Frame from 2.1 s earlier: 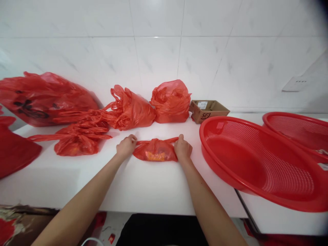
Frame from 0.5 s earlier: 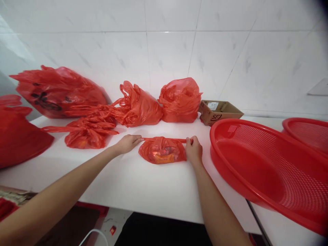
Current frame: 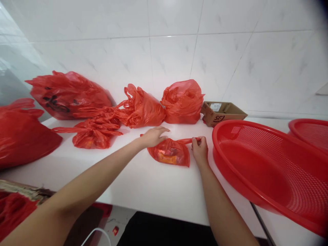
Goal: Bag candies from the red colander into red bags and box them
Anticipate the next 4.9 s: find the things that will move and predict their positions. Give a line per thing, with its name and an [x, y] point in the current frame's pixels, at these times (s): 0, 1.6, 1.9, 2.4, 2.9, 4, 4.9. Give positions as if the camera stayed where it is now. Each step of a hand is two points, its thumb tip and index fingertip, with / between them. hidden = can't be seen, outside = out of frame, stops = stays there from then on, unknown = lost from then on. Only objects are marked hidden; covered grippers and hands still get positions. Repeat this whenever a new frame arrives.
tied red candy bag: [170, 152] hidden outside [47, 236] outside hidden hidden
tied red candy bag: [91, 139] [91, 139] [91, 139] [91, 139] [91, 139] outside outside
right hand: [193, 138]/[196, 141] [143, 163]/[146, 158] [49, 194]/[40, 188] [35, 201]/[20, 196] [26, 204]/[19, 196] [32, 201]/[20, 195] [32, 202]/[21, 195]

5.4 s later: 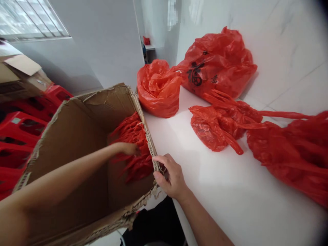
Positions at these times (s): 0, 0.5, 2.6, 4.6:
tied red candy bag: [210, 128] [218, 133] [139, 173] hidden
tied red candy bag: [231, 120] [231, 120] [231, 120] [136, 183]

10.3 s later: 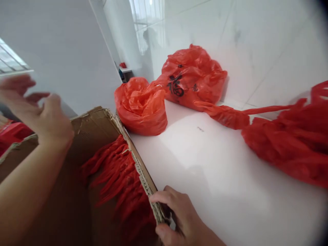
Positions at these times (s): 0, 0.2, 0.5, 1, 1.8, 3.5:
tied red candy bag: [230, 117] [230, 117] [233, 116] [190, 105] [95, 169] hidden
right hand: [154, 231]/[149, 202] [154, 235]/[148, 202] [154, 240]/[147, 204] [158, 232]/[151, 201] [157, 226]/[151, 201] [159, 221]/[150, 199]

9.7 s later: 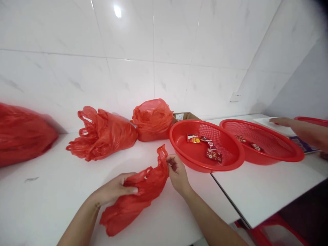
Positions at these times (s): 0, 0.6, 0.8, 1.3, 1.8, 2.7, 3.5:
empty red plastic bag: [137, 195] [141, 179] [137, 186] [136, 193] [135, 198] [144, 174] [162, 189]
left hand: [136, 188]/[143, 176] [101, 155]/[102, 159] [103, 154]/[104, 157] [100, 153]/[102, 159] [105, 164]/[103, 174] [113, 172]/[119, 164] [136, 178]/[143, 168]
right hand: [165, 162]/[166, 162] [173, 166]/[169, 161] [157, 181]/[160, 185] [171, 193]/[161, 181] [138, 207]/[148, 215] [158, 189]/[156, 165] [195, 145]/[194, 135]

